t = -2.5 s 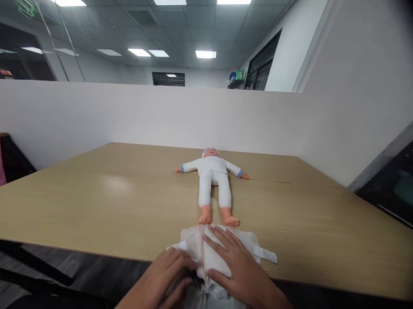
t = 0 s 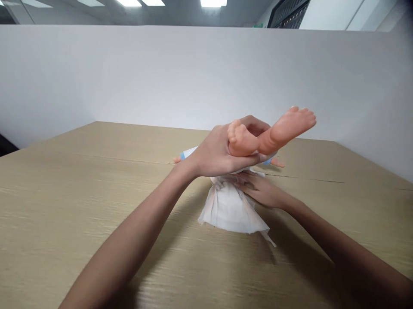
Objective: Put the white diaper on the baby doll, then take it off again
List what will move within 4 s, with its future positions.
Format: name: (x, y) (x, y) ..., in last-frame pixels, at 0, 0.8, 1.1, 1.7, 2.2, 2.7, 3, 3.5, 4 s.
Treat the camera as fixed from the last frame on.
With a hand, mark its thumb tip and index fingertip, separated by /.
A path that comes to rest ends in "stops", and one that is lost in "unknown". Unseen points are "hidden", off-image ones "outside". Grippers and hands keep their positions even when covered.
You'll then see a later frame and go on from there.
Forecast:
baby doll in white outfit: (248, 144) (276, 170) (240, 162) (235, 164) (242, 164) (246, 161) stops
white diaper: (231, 204) (232, 208) (232, 208) (232, 208) (232, 208) (233, 201) (237, 186) (228, 165) (230, 186)
left hand: (264, 159)/(269, 139) (247, 223)/(251, 202) (204, 227)/(221, 210) (200, 214)/(223, 213) (222, 232)/(223, 209) (216, 213)/(220, 210) (220, 185)/(223, 186) (223, 145)/(219, 145) (227, 159)/(222, 166)

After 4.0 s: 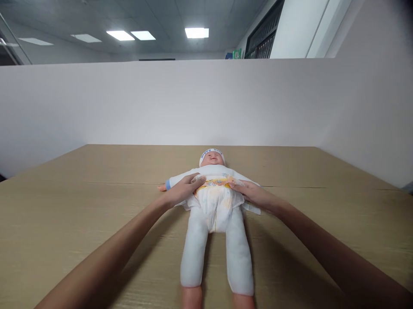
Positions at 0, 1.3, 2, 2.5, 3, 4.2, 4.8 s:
white diaper: (216, 203) (222, 212) (219, 213) (214, 207) (213, 213) (218, 217) (219, 214)
left hand: (210, 177)/(208, 184) (240, 203)/(233, 187) (237, 201)/(232, 177) (183, 199)/(177, 198) unknown
right hand: (229, 183)/(224, 187) (240, 185)/(253, 194) (238, 211)/(229, 188) (224, 202)/(221, 199) (197, 194)/(202, 189) (198, 201)/(210, 197) (211, 186)/(215, 192)

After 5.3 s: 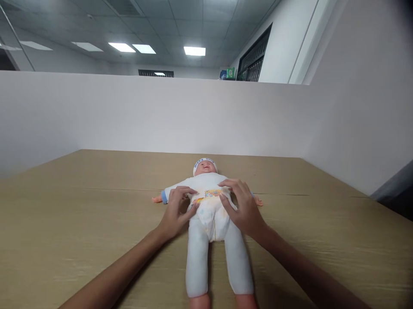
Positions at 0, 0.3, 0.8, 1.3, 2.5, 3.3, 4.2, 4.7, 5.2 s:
left hand: (197, 204)/(196, 195) (194, 205)/(204, 196) (205, 263)/(212, 268) (210, 241)/(198, 244) (204, 238)/(200, 236) (202, 232)/(190, 219) (202, 224)/(201, 223) (201, 226)/(198, 227) (191, 223)/(188, 225)
right hand: (221, 196)/(218, 189) (222, 214)/(215, 193) (219, 282)/(220, 294) (219, 247)/(224, 252) (216, 246)/(218, 242) (222, 233)/(229, 232) (222, 234)/(223, 237) (222, 233)/(227, 237) (232, 226)/(239, 229)

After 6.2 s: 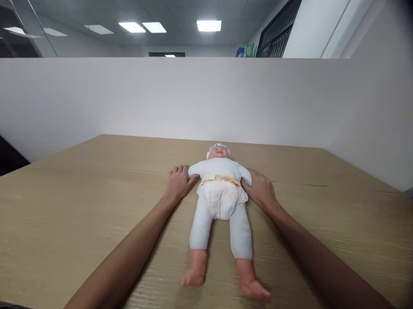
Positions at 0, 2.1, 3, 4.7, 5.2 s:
baby doll in white outfit: (220, 179) outside hidden outside outside
white diaper: (221, 197) outside outside hidden outside
right hand: (243, 179)/(245, 174) outside outside unknown

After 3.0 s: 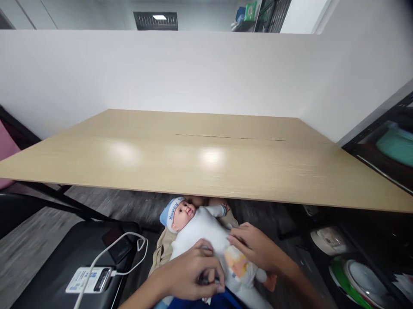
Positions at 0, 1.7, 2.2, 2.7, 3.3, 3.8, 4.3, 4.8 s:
baby doll in white outfit: (208, 240) (197, 241) (197, 242) (197, 243) (198, 248) (195, 252) (193, 256) (230, 250)
white diaper: (238, 262) hidden (228, 223) (227, 222) (228, 220) hidden hidden hidden
left hand: (224, 297)/(224, 285) (249, 271)/(249, 256) (249, 277)/(247, 259) (249, 275)/(247, 258) (249, 280)/(251, 261) (243, 284)/(246, 264) (249, 286)/(252, 273) (186, 252)/(186, 245)

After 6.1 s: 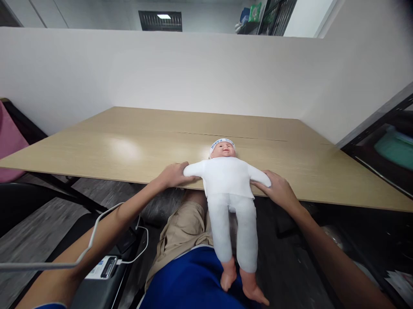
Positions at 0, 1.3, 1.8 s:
baby doll in white outfit: (228, 187) (218, 139) (218, 133)
left hand: (199, 178)/(188, 174) (198, 134)/(190, 131) (192, 131)/(188, 127)
right hand: (253, 182)/(258, 177) (236, 137)/(239, 136) (234, 133)/(240, 130)

